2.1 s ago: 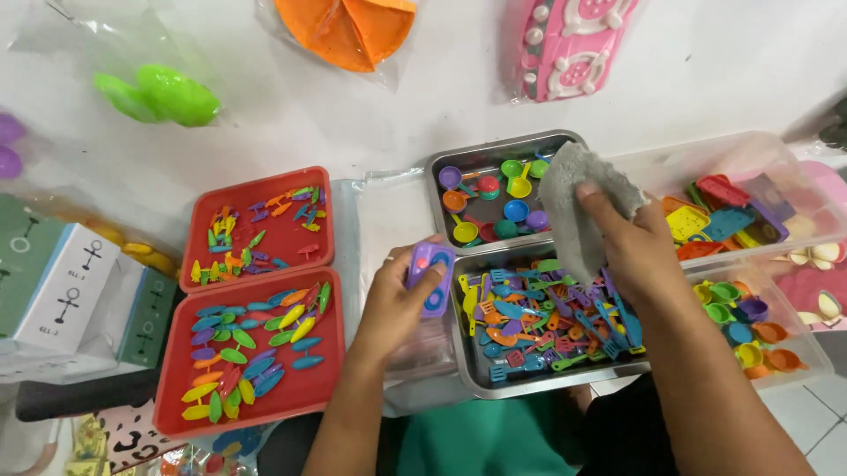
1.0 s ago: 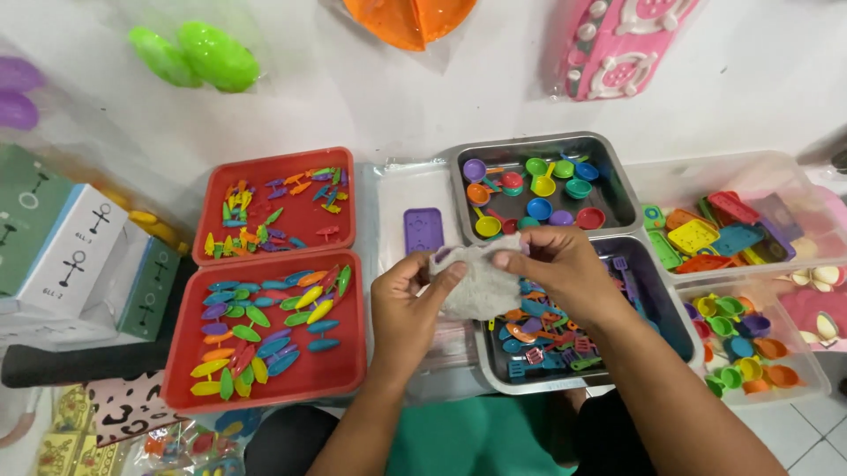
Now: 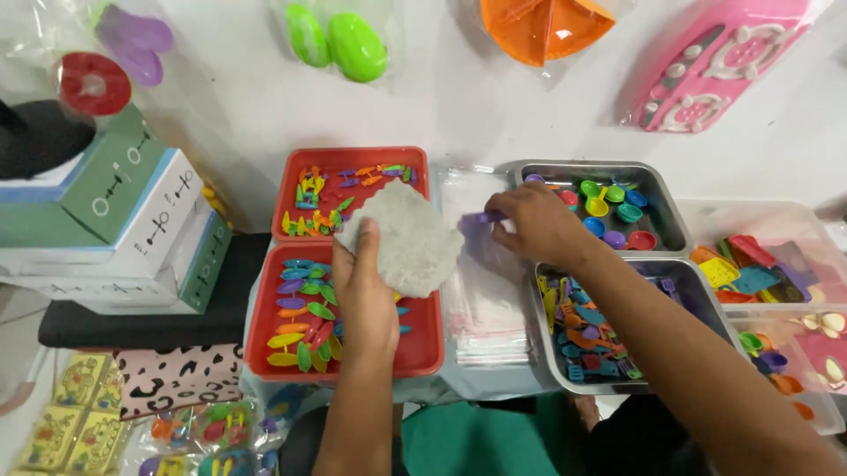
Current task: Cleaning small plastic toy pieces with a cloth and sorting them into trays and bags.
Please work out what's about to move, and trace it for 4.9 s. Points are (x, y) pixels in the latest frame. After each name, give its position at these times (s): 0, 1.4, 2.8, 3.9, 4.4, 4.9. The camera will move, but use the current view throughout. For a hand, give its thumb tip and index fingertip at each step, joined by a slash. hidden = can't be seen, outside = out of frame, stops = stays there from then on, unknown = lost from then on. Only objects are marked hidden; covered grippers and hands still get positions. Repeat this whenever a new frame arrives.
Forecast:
grey cleaning cloth: (404, 238) (444, 236) (453, 237) (526, 249) (506, 264) (544, 285)
green toy pan: (589, 189) (589, 189) (589, 194) (539, 255) (537, 269) hidden
left hand: (367, 217)/(361, 207) (439, 224)/(429, 210) (452, 228)/(446, 216) (503, 286)/(524, 257) (502, 290)/(502, 291) (519, 296)/(540, 258)
right hand: (496, 236)/(490, 218) (554, 218)/(542, 196) (592, 211)/(598, 208) (546, 277)/(550, 282) (557, 283)/(547, 275) (579, 293)/(573, 281)

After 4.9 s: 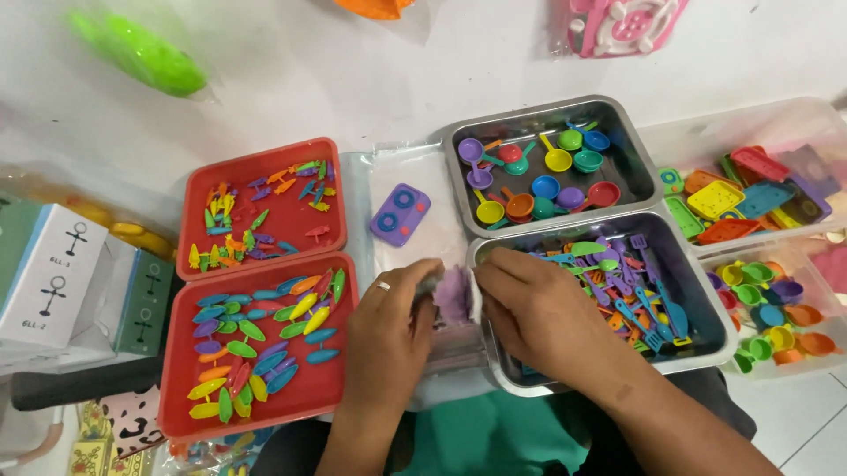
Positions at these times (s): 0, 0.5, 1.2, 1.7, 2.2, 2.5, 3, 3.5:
grey cleaning cloth: (454, 295) (456, 293) (429, 259) (477, 294) (427, 255) (423, 249) (461, 297) (326, 255)
green toy pan: hidden hidden (434, 251) (435, 257) (435, 263) (442, 254) (492, 263) (497, 234)
left hand: (430, 312)/(443, 265) (429, 308)/(437, 284) (439, 273)/(453, 264) (445, 288)/(464, 288) (430, 277)/(443, 264) (431, 276)/(443, 270) (454, 297)/(458, 318) (331, 273)/(335, 242)
right hand: (488, 304)/(477, 292) (484, 298)/(474, 296) (461, 284)/(444, 284) (501, 296)/(497, 312) (451, 303)/(437, 300) (459, 288)/(463, 306) (502, 263)/(487, 255) (518, 227)/(518, 211)

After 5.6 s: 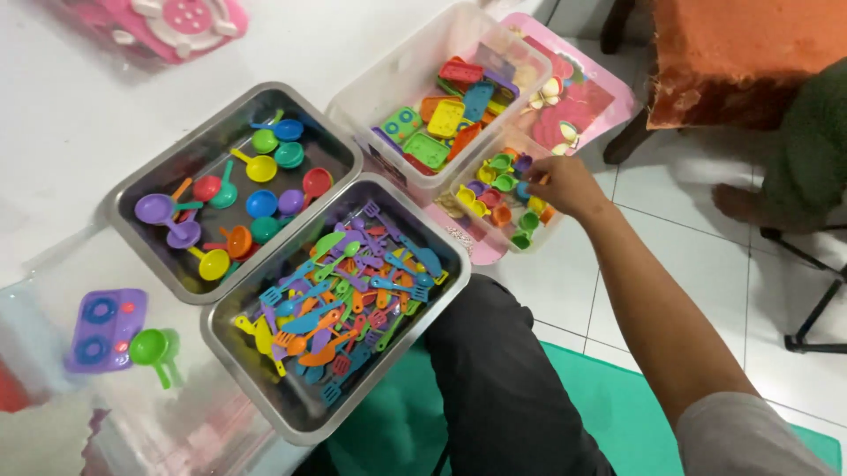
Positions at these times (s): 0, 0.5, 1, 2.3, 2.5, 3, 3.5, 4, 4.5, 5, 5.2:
grey cleaning cloth: hidden hidden (55, 434) (3, 442) (16, 440) (47, 442) (56, 442) (80, 382) (107, 375) (97, 360) (92, 392)
yellow toy pot: hidden hidden (525, 170) (58, 409) (57, 410) (86, 395) (93, 369) (52, 454) (36, 400) (41, 452) (51, 376)
right hand: (529, 189)/(524, 175) (494, 193)/(489, 190) (521, 183)/(523, 184) (88, 438)/(35, 384) (90, 437)/(35, 393) (110, 413)/(68, 371) (123, 391)/(75, 351) (73, 449)/(6, 438) (60, 434)/(12, 410) (60, 449)/(9, 427) (70, 385)/(27, 357)

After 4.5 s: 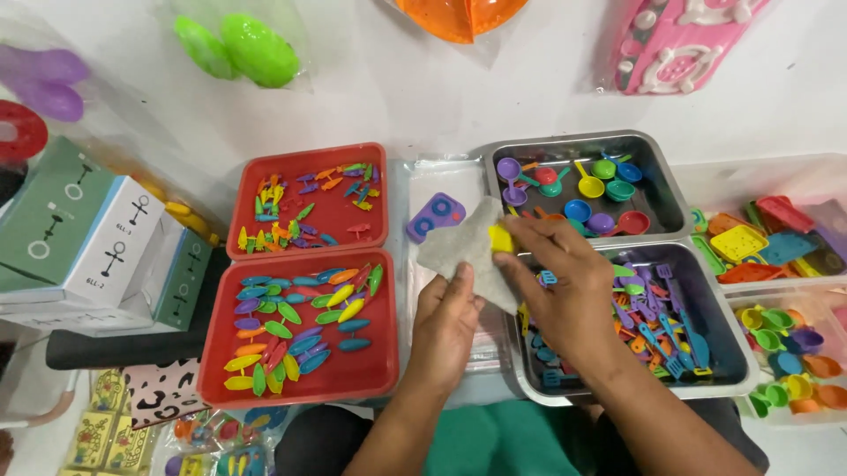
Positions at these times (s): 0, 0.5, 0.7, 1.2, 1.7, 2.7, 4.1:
grey cleaning cloth: (467, 251) (462, 239) (471, 255) (470, 253) (470, 259) (456, 270) (469, 270)
yellow toy pot: (500, 238) (479, 266) (509, 231) (505, 238) (520, 255) (476, 284) (492, 284)
left hand: (452, 274)/(471, 281) (453, 275)/(478, 275) (461, 268)/(485, 274) (466, 276)/(469, 296) (471, 280)/(471, 313) (465, 297)/(459, 263) (457, 289)/(476, 277)
right hand: (487, 264)/(492, 234) (481, 272)/(485, 242) (508, 242)/(514, 214) (502, 266)/(502, 225) (519, 281)/(527, 224) (477, 326)/(477, 310) (481, 320)/(502, 259)

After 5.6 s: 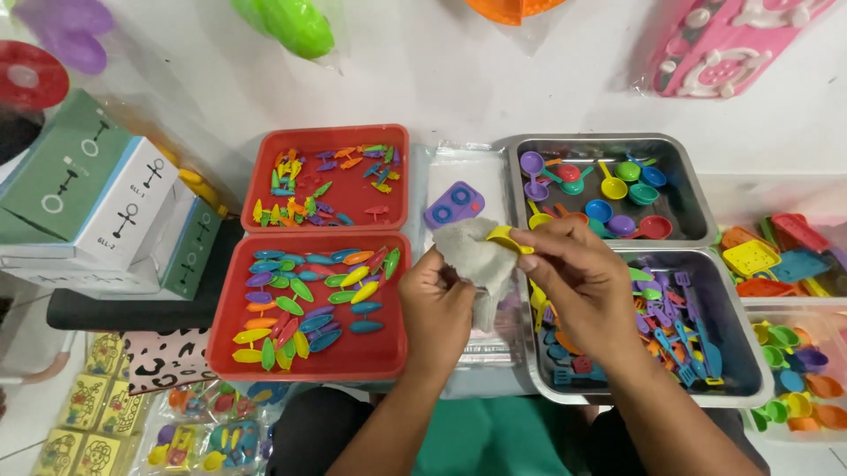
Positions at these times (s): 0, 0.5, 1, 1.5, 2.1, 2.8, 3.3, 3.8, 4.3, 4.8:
grey cleaning cloth: (476, 264) (483, 266) (492, 264) (476, 272) (345, 242) (525, 270) (574, 239) (565, 243) stops
yellow toy pot: (510, 239) (510, 250) (512, 263) (509, 250) (451, 224) (467, 214) stops
left hand: (471, 280)/(482, 264) (490, 265)/(494, 266) (473, 277)/(481, 277) (462, 269)/(465, 269) (358, 220)/(347, 207) (470, 298)/(454, 262) (266, 210)/(270, 193) (255, 172)/(259, 169) (274, 185)/(288, 150) (329, 181)/(330, 160)
right hand: (520, 259)/(512, 231) (511, 262)/(506, 230) (507, 273)/(513, 249) (524, 256)/(514, 235) (465, 220)/(463, 213) (533, 264)/(523, 247) (615, 222)/(589, 201) (591, 221)/(575, 211) (585, 222)/(569, 212) (586, 223)/(568, 218)

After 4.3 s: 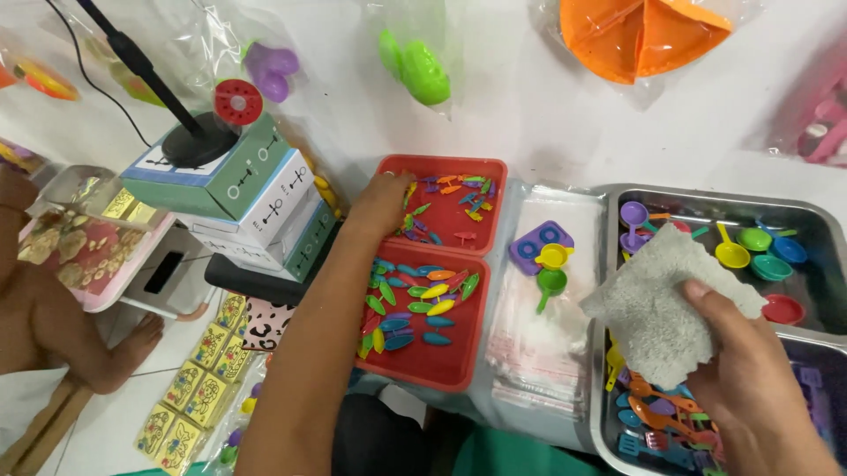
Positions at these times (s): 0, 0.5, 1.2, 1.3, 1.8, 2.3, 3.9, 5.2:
grey cleaning cloth: (668, 304) (670, 303) (614, 299) (617, 321) (613, 329) (619, 343) (663, 313) (645, 299)
small red toy piece: hidden hidden hidden hidden hidden hidden (640, 316) (603, 292)
left hand: (393, 207)/(410, 179) (439, 210)/(443, 191) (593, 312)/(602, 311) (595, 326)/(608, 331) (604, 328)/(592, 335) (576, 339)/(578, 338) (625, 330)/(627, 300) (598, 304)/(592, 279)
right hand: (698, 288)/(682, 275) (699, 290)/(680, 281) (692, 318)/(645, 297) (687, 330)/(642, 307) (630, 342)/(625, 324) (621, 350)/(627, 335) (668, 318)/(672, 299) (669, 294)/(655, 286)

